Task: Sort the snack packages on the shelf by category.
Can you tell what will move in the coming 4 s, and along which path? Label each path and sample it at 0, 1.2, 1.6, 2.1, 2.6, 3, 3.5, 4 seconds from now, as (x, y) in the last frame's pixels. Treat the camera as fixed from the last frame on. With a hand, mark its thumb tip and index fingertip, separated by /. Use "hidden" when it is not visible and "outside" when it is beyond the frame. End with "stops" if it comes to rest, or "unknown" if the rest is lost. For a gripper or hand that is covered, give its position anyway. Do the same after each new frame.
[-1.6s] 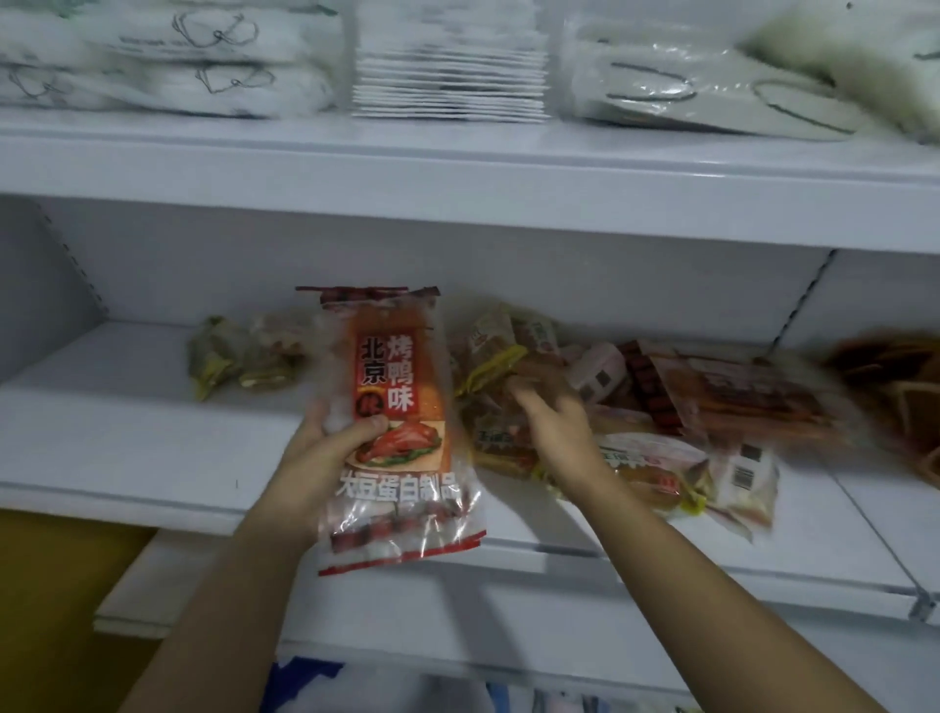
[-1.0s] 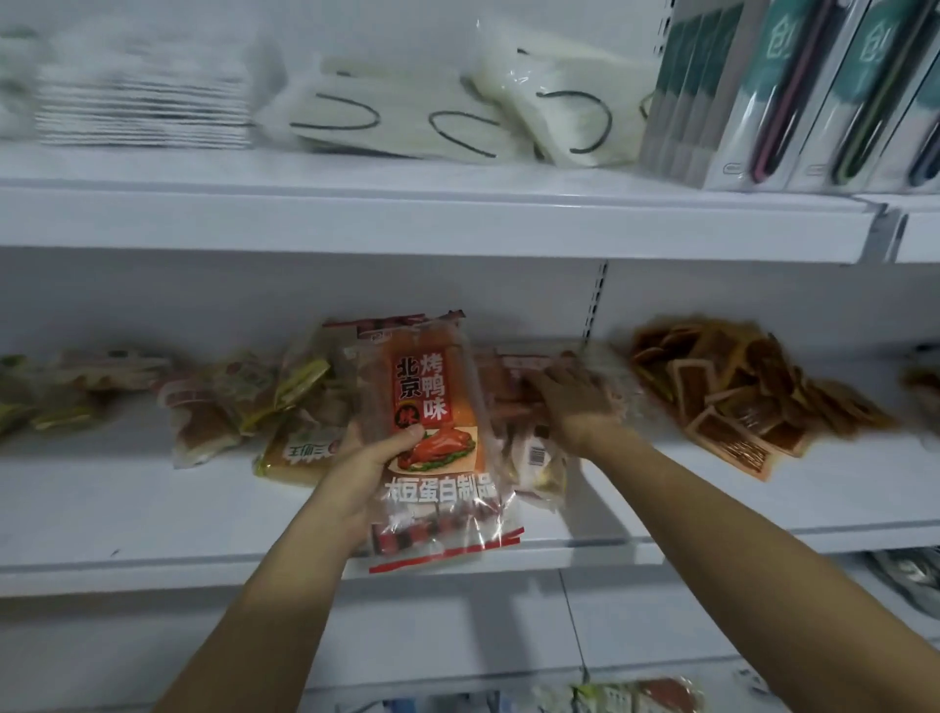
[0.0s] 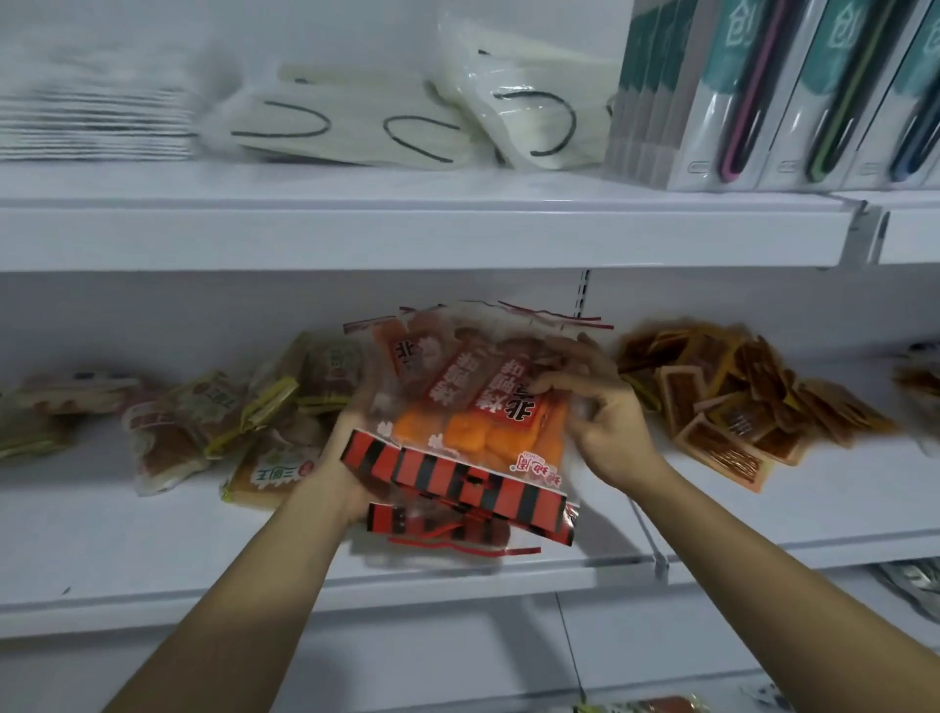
bunch of orange duck-flavor snack bags: (433, 441) outside outside outside outside outside outside outside
orange snack bag with red-black striped edge: (482, 419) outside outside outside outside outside outside outside
left hand: (404, 371)/(443, 411) outside outside outside outside outside outside outside
right hand: (540, 390)/(527, 391) outside outside outside outside outside outside outside

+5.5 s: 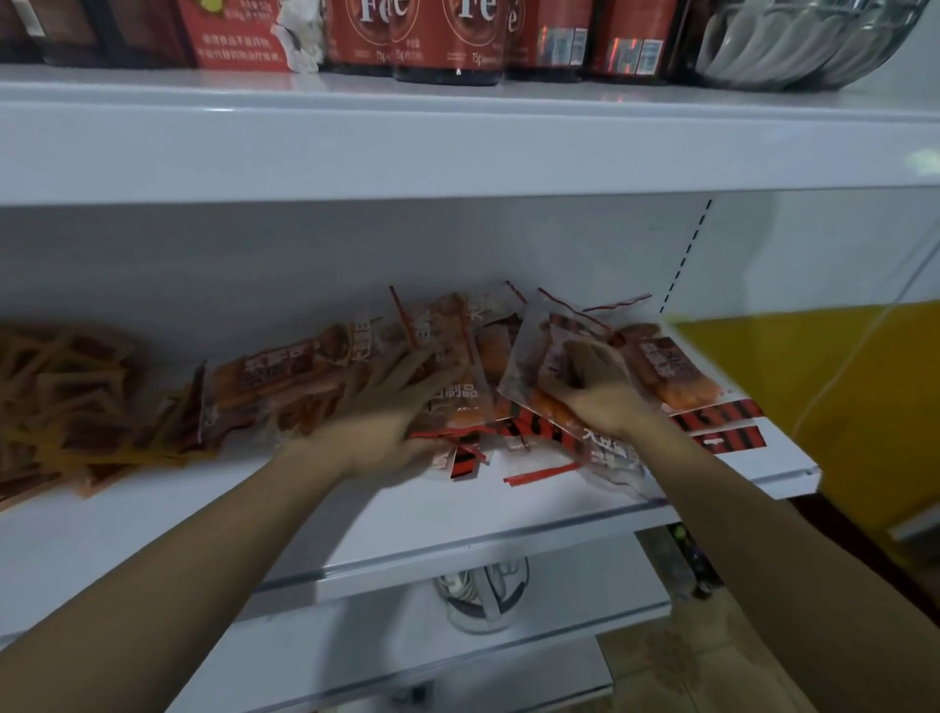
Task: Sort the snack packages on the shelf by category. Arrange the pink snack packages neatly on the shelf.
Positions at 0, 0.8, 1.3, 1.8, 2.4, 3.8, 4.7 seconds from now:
orange snack bag with red-black striped edge: (301, 375) (305, 367) (322, 365) (322, 365) hidden hidden hidden
orange snack bag with barcode: (374, 426) (372, 450) hidden hidden hidden hidden hidden
pile of small brown snack sachets: (73, 412) (73, 412) (27, 408) (78, 409) (95, 410) stops
left hand: (453, 446)/(459, 359) (295, 407)/(282, 348) outside outside outside outside outside
right hand: (535, 372)/(557, 361) (386, 349)/(391, 312) (2, 480)/(7, 406) outside outside outside outside

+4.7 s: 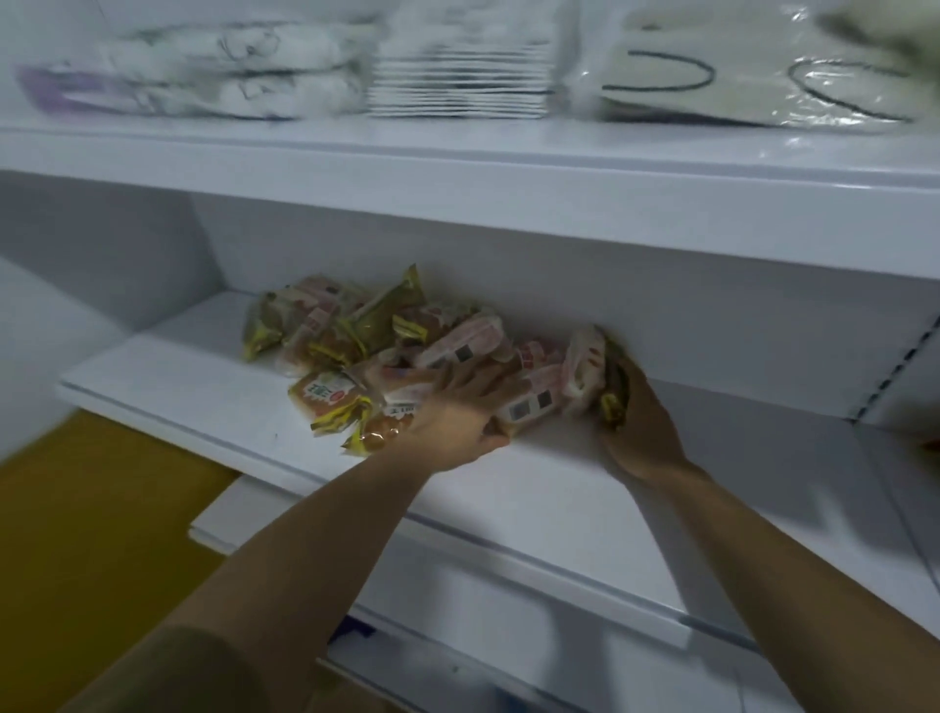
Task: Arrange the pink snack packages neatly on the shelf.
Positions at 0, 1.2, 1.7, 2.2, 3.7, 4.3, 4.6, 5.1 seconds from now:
small yellow-edged sandwich cake pack: (614, 379) (774, 429) (828, 489) (824, 422) (788, 396) stops
pink strawberry cake pack: (583, 368) (586, 382) (586, 382) (586, 382) (605, 424) (620, 427) (629, 437) (645, 397)
pink strawberry cake pack: (532, 397) (492, 394) stops
pink strawberry cake pack: (529, 356) (495, 355) stops
pink strawberry cake pack: (461, 344) (433, 339) stops
long yellow-edged sandwich cake pack: (385, 426) (360, 425) stops
yellow-edged sandwich cake pack: (327, 394) hidden hidden hidden (298, 384) stops
left hand: (497, 447)/(519, 392) (710, 439)/(701, 433) (748, 403)/(753, 416) (754, 418)/(742, 407) (569, 404)/(583, 419) (594, 430)/(575, 403) (615, 460)/(614, 420) (608, 417)/(596, 377)
right hand: (599, 419)/(616, 357) (815, 452)/(815, 432) (841, 475)/(829, 435) (836, 439)/(838, 422) (634, 425)/(659, 389) (671, 402)/(670, 404) (669, 389)/(671, 376) (707, 394)/(701, 378)

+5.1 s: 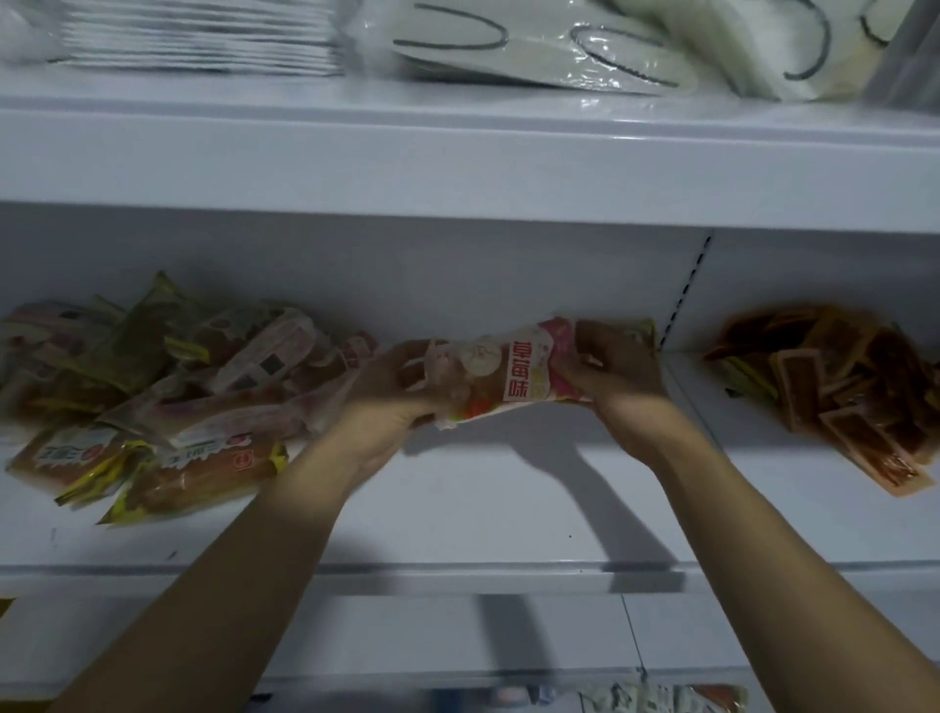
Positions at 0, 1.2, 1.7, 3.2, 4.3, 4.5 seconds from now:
pink strawberry cake pack: (502, 372) (504, 342) (493, 329) stops
pink strawberry cake pack: (335, 397) (335, 397) (378, 388) (500, 368) (497, 357) (501, 373)
left hand: (472, 401)/(453, 362) (478, 342)/(457, 332) (343, 401)/(327, 380) (455, 363)/(451, 358) (496, 371)/(484, 346) (491, 377)/(487, 347)
right hand: (554, 356)/(546, 343) (543, 349)/(550, 345) (402, 368)/(400, 357) (537, 363)/(549, 354) (504, 370)/(512, 365) (515, 367)/(525, 326)

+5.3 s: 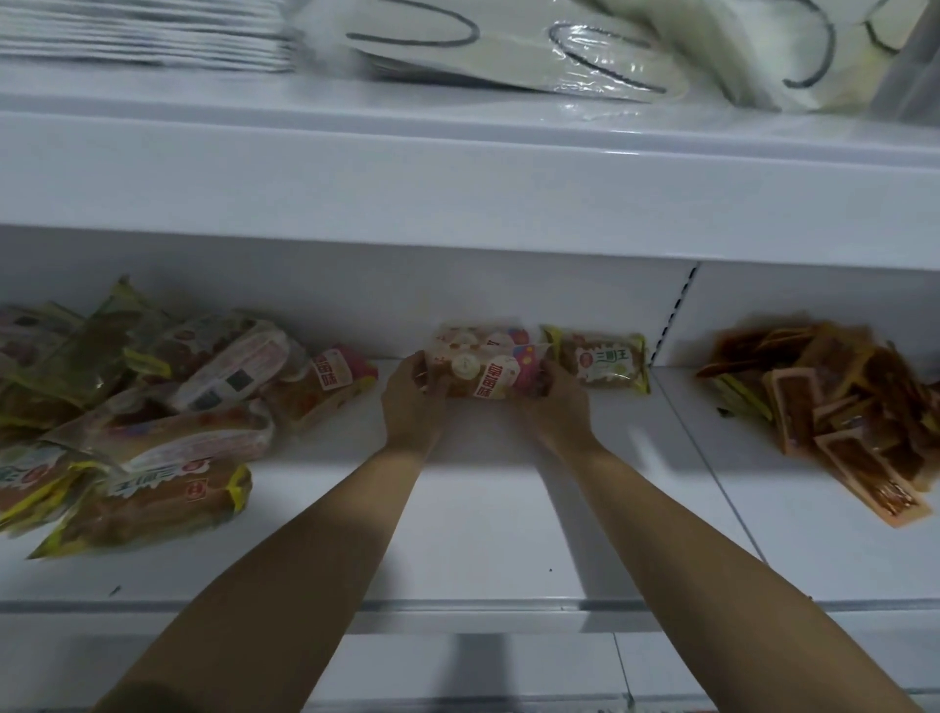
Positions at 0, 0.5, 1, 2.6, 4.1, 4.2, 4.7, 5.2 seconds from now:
pink strawberry cake pack: (485, 372) (415, 381) (468, 381) (489, 374) stops
pink strawberry cake pack: (319, 385) (319, 385) (319, 385) (303, 391) (333, 470) (325, 466) (410, 440) (485, 414)
left hand: (446, 381)/(436, 362) (349, 416)/(337, 392) (419, 378)/(404, 364) (315, 451)/(317, 453) (330, 448)/(350, 455) (345, 458)/(339, 461) (378, 449)/(368, 429) (462, 412)/(435, 386)
right hand: (509, 382)/(524, 364) (448, 392)/(454, 364) (512, 360)/(510, 364) (326, 361)/(358, 356) (386, 468)/(385, 463) (373, 476)/(381, 463) (460, 432)/(463, 405) (498, 465)/(516, 422)

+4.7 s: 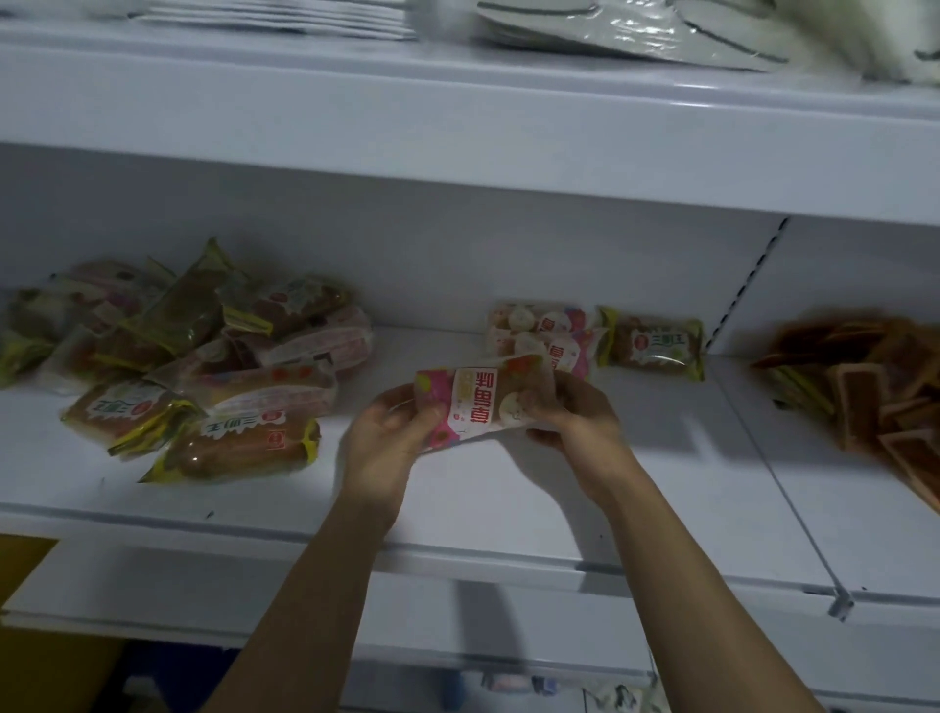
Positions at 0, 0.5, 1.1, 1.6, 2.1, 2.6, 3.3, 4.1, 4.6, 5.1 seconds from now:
pink strawberry cake pack: (485, 398) (543, 383) (564, 395) (561, 388) (555, 380) (545, 382) (536, 385) stops
pink strawberry cake pack: (261, 391) (261, 391) (261, 391) (261, 391) (261, 391) (261, 391) (262, 383) (420, 377) (541, 368) (559, 351)
left hand: (442, 410)/(431, 392) (523, 380)/(495, 356) (532, 394)/(511, 378) (502, 391)/(491, 367) (499, 366)/(481, 356) (495, 370)/(477, 360) (254, 427)/(248, 430) (372, 363)/(383, 359) (497, 383)/(493, 350) (511, 331)/(491, 316)
right hand: (522, 399)/(523, 375) (556, 434)/(572, 396) (588, 397)/(597, 356) (588, 396)/(598, 380) (580, 384)/(583, 369) (586, 377)/(614, 353) (261, 395)/(309, 356) (481, 401)/(475, 378) (589, 362)/(597, 342) (590, 378)/(603, 352)

